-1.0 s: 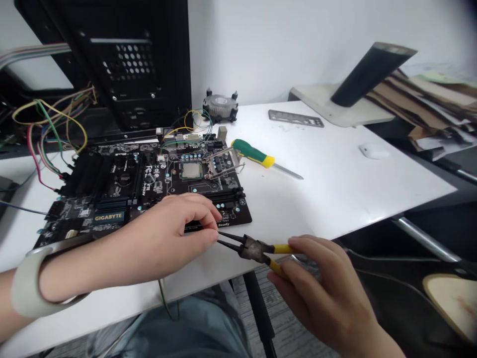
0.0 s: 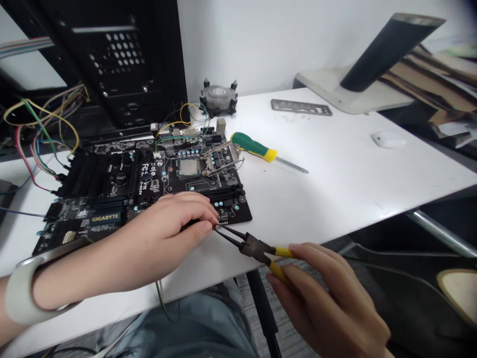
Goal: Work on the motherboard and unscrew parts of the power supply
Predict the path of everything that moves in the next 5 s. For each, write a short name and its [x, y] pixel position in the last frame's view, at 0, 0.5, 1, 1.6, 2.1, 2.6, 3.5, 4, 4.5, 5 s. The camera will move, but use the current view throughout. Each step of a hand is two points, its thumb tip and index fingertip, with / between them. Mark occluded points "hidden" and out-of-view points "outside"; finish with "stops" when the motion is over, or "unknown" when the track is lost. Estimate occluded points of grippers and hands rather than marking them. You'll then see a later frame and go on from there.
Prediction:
yellow-handled pliers: [267, 254] [268, 256] [270, 245] [266, 251] [259, 256] [280, 250] [311, 253] [284, 179] [301, 180] [301, 180]
small silver capacitor: [218, 228] hidden hidden hidden hidden hidden hidden hidden hidden [209, 244]
left hand: [211, 217]/[216, 232] [215, 221]/[212, 237] [208, 231]/[218, 226] [209, 235]/[219, 225] [206, 235]/[217, 223] [204, 226]/[213, 216] [207, 224]/[194, 244] [205, 240]/[209, 251] [211, 240]/[211, 253] [236, 247]/[210, 253]
right hand: [277, 267]/[281, 273] [274, 271]/[277, 275] [274, 263]/[279, 259] [263, 267]/[270, 267] [249, 278]/[253, 267] [275, 273]/[278, 271] [311, 259]/[314, 260] [287, 182]/[288, 180] unknown

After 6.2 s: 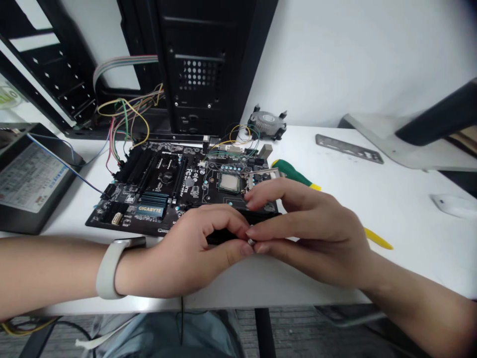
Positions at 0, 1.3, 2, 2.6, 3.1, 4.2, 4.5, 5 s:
small silver capacitor: [250, 242] [276, 205] [252, 230] [252, 235] [265, 225] [289, 213] [285, 221] [283, 229]
left hand: [256, 244]/[251, 249] [250, 261]/[257, 265] [247, 229]/[248, 231] [247, 231]/[246, 239] [241, 222]/[252, 228] [240, 248]/[261, 247] [249, 266]/[279, 254] [249, 276]/[278, 243]
right hand: [252, 242]/[248, 240] [270, 213]/[270, 206] [257, 222]/[250, 230] [261, 228]/[254, 232] [264, 221]/[261, 228] [289, 221]/[287, 220] [289, 230]/[282, 226] [292, 234]/[277, 229]

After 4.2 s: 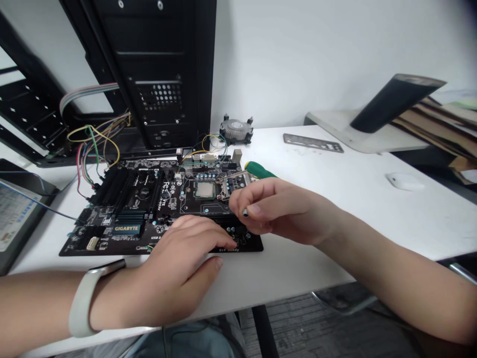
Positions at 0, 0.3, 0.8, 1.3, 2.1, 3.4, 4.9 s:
small silver capacitor: [245, 213] [242, 221] [241, 228] [240, 231] [238, 249] [267, 210] [235, 229]
left hand: [214, 253]/[233, 249] [219, 269]/[244, 253] [219, 279]/[241, 242] [219, 283]/[242, 245] [219, 283]/[240, 262] [222, 273]/[233, 271] [225, 272]/[223, 276]
right hand: [243, 220]/[247, 220] [243, 229]/[243, 226] [246, 233]/[237, 229] [241, 234]/[238, 233] [235, 253]/[235, 252] [262, 211]/[269, 223] [240, 227]/[245, 241]

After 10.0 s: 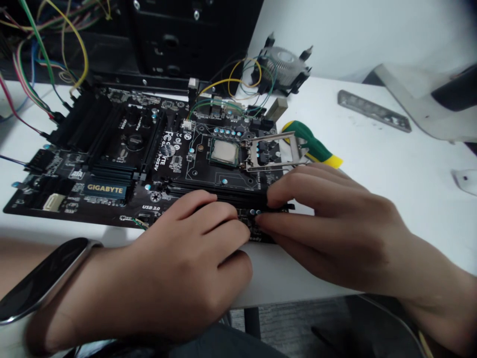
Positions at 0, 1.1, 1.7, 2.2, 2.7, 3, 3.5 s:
small silver capacitor: [259, 212] [293, 191] [352, 197] [341, 212] [311, 216] [303, 223] [291, 209]
left hand: [236, 265]/[233, 265] [239, 268]/[235, 262] [249, 269]/[247, 265] [307, 210]/[329, 209] [295, 206]/[298, 214] [286, 214]/[290, 224] [210, 236]/[216, 206]
right hand: [269, 211]/[266, 229] [298, 183]/[296, 193] [341, 204]/[337, 205] [348, 238]/[334, 221] [318, 230]/[296, 222] [305, 229]/[289, 231] [294, 219]/[281, 214]

